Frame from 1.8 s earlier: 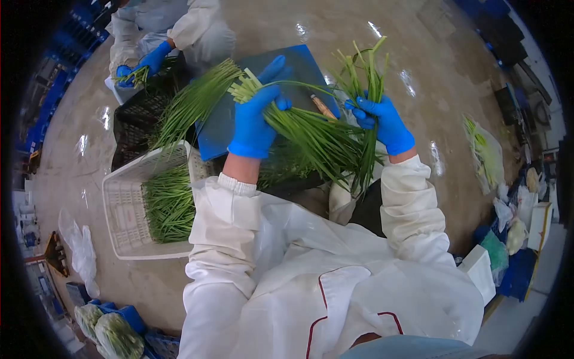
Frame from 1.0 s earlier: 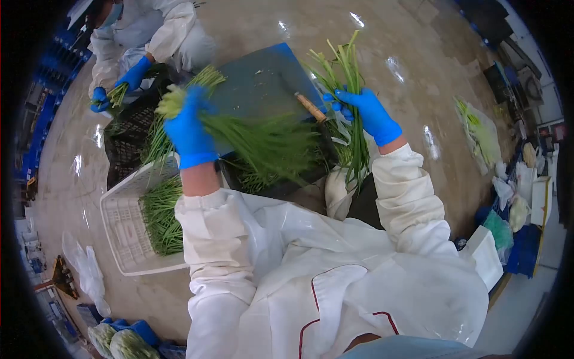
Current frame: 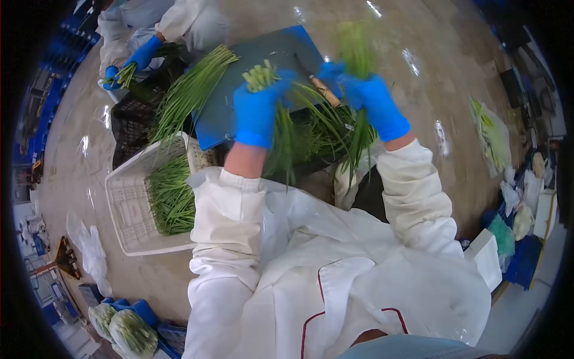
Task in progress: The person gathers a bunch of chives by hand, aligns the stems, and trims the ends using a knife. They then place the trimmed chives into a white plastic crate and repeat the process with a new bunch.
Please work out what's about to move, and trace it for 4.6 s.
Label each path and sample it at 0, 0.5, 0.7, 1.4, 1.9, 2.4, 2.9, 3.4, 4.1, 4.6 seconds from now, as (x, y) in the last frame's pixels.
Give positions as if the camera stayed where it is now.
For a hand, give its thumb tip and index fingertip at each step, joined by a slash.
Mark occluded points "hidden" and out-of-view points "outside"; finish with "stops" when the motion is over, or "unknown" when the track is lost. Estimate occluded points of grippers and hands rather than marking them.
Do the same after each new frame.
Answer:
large bunch of chives with aligned stems: (280, 121) (265, 121) (291, 123) (299, 127) (287, 123) (277, 123) (270, 118) (272, 126) (225, 126) (295, 122)
loose bunch of chives with uneven stems: (361, 99) (357, 99) (350, 100) (345, 102) (355, 98) (360, 93) (355, 93) (350, 96) (377, 98) (343, 96)
left hand: (286, 82)/(283, 75) (268, 76)/(266, 70) (305, 86)/(304, 75) (310, 90)/(308, 80) (293, 83)/(294, 77) (285, 87)/(281, 82) (275, 77)/(270, 78) (272, 74)/(266, 71) (199, 70)/(197, 69) (294, 82)/(291, 68)
right hand: (340, 79)/(333, 72) (342, 89)/(335, 88) (333, 95)/(324, 94) (327, 98)/(319, 95) (337, 89)/(328, 91) (341, 87)/(335, 89) (336, 92)/(332, 91) (344, 96)/(338, 90) (366, 76)/(360, 76) (324, 98)/(317, 92)

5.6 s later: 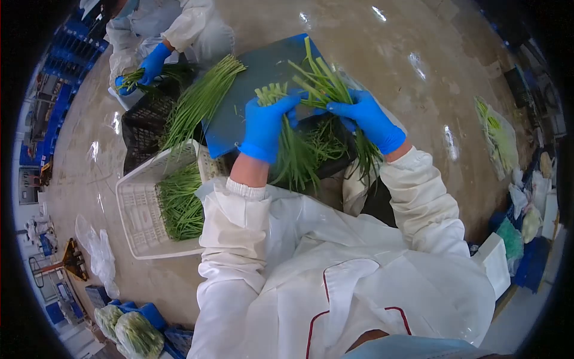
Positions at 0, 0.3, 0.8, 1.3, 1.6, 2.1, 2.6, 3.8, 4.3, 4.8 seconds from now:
large bunch of chives with aligned stems: (290, 137) (292, 133) (258, 128) (297, 132) (292, 131) (281, 130) (298, 138) (271, 134) (291, 139) (294, 141)
loose bunch of chives with uneven stems: (346, 108) (351, 109) (385, 101) (359, 101) (349, 103) (353, 103) (349, 105) (366, 106) (358, 105) (356, 107)
left hand: (295, 96)/(294, 91) (283, 90)/(289, 88) (233, 84)/(237, 82) (301, 93)/(296, 83) (295, 92)/(290, 81) (275, 81)/(269, 82) (305, 96)/(297, 98) (278, 89)/(275, 88) (302, 102)/(301, 103) (312, 110)/(305, 105)
right hand: (329, 107)/(324, 98) (330, 101)/(323, 98) (370, 85)/(366, 89) (343, 96)/(338, 94) (335, 105)/(332, 99) (340, 105)/(337, 100) (333, 107)/(331, 107) (351, 105)/(346, 101) (346, 110)/(341, 103) (345, 111)/(340, 104)

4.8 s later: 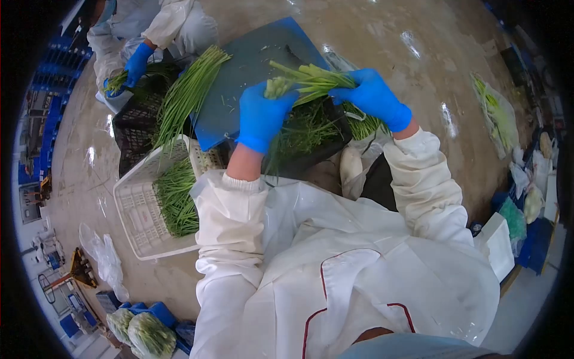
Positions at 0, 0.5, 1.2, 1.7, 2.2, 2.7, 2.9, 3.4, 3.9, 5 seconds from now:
large bunch of chives with aligned stems: (282, 128) (266, 125) (253, 125) (277, 130) (266, 128) (273, 119) (264, 118) (258, 114) (254, 114) (265, 116)
loose bunch of chives with uneven stems: (346, 87) (353, 84) (364, 76) (342, 88) (369, 77) (358, 78) (366, 75) (370, 71) (374, 68) (367, 76)
left hand: (297, 93)/(290, 89) (278, 84)/(274, 84) (252, 78)/(245, 81) (289, 89)/(285, 92) (275, 88)/(272, 85) (261, 72)/(259, 68) (263, 72)/(257, 66) (242, 68)/(239, 63) (231, 76)/(224, 64) (261, 74)/(254, 61)
right hand: (334, 92)/(328, 85) (339, 89)/(334, 80) (343, 77)/(340, 70) (329, 90)/(322, 79) (347, 75)/(348, 77) (337, 80)/(337, 79) (344, 74)/(346, 70) (349, 71)/(350, 65) (353, 68)/(353, 65) (344, 75)/(343, 72)

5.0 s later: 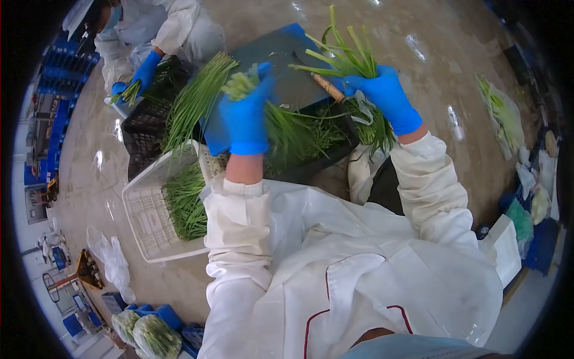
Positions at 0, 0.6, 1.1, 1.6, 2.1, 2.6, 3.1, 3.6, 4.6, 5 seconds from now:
large bunch of chives with aligned stems: (274, 121) (285, 128) (297, 120) (270, 106) (219, 113) (218, 115) (199, 123) (251, 121) (370, 101) (365, 120)
loose bunch of chives with uneven stems: (370, 81) (367, 83) (343, 100) (350, 96) (393, 83) (312, 80) (299, 97) stops
left hand: (269, 81)/(261, 68) (292, 95)/(287, 83) (293, 84)/(287, 69) (240, 74)/(239, 62) (138, 117)/(142, 104) (132, 126)/(135, 110) (172, 100)/(170, 90) (195, 87)/(196, 84) (199, 98)/(196, 86) (329, 105)/(289, 56)
right hand: (349, 80)/(348, 77) (346, 80)/(342, 79) (321, 102)/(315, 102) (329, 92)/(321, 85) (378, 57)/(368, 60) (284, 76)/(290, 79) (239, 64)/(242, 35) (254, 129)/(243, 101) (435, 45)/(419, 25) (407, 54)/(381, 32)

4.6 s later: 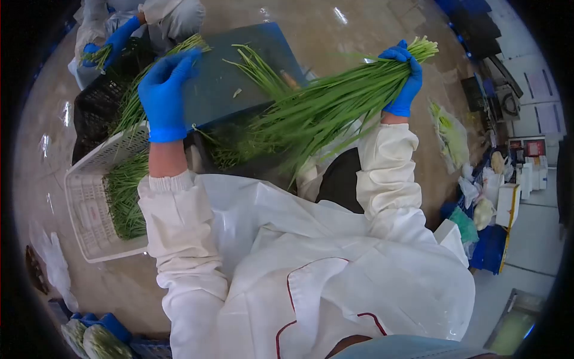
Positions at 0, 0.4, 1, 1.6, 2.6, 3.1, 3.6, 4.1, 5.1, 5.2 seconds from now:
large bunch of chives with aligned stems: (345, 99) (348, 110) (353, 80) (350, 92) (343, 96) (341, 93) (339, 95) (340, 98) (335, 96) (335, 93)
left hand: (190, 59)/(188, 48) (328, 87)/(303, 37) (238, 112)/(236, 100) (360, 102)/(355, 70) (305, 122)/(308, 110) (324, 125)/(315, 100) (328, 130)/(317, 103) (308, 117)/(302, 97) (308, 114)/(318, 107) (311, 112)/(319, 107)
right hand: (414, 62)/(404, 44) (398, 62)/(381, 41) (413, 75)/(411, 74) (375, 61)/(368, 61) (374, 50)/(362, 46) (373, 50)/(361, 45) (373, 47)/(361, 41) (369, 50)/(357, 42) (364, 51)/(356, 48) (362, 52)/(353, 49)

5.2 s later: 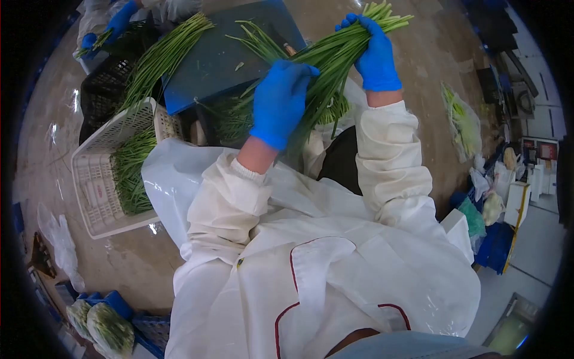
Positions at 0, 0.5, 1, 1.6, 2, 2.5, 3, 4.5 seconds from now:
large bunch of chives with aligned stems: (333, 60) (330, 54) (327, 53) (326, 50) (326, 50) (329, 58) (351, 58) (351, 64)
left hand: (305, 77)/(314, 72) (312, 83)/(305, 67) (308, 81)/(297, 49) (306, 74)/(286, 46) (309, 71)/(288, 44) (270, 58)/(257, 43) (223, 87)/(217, 80) (303, 97)/(310, 87)
right hand: (362, 20)/(353, 18) (358, 18)/(347, 15) (357, 17)/(343, 12) (353, 16)/(339, 12) (350, 17)/(337, 12) (370, 20)/(361, 18) (415, 38)/(410, 34) (410, 27)/(398, 20)

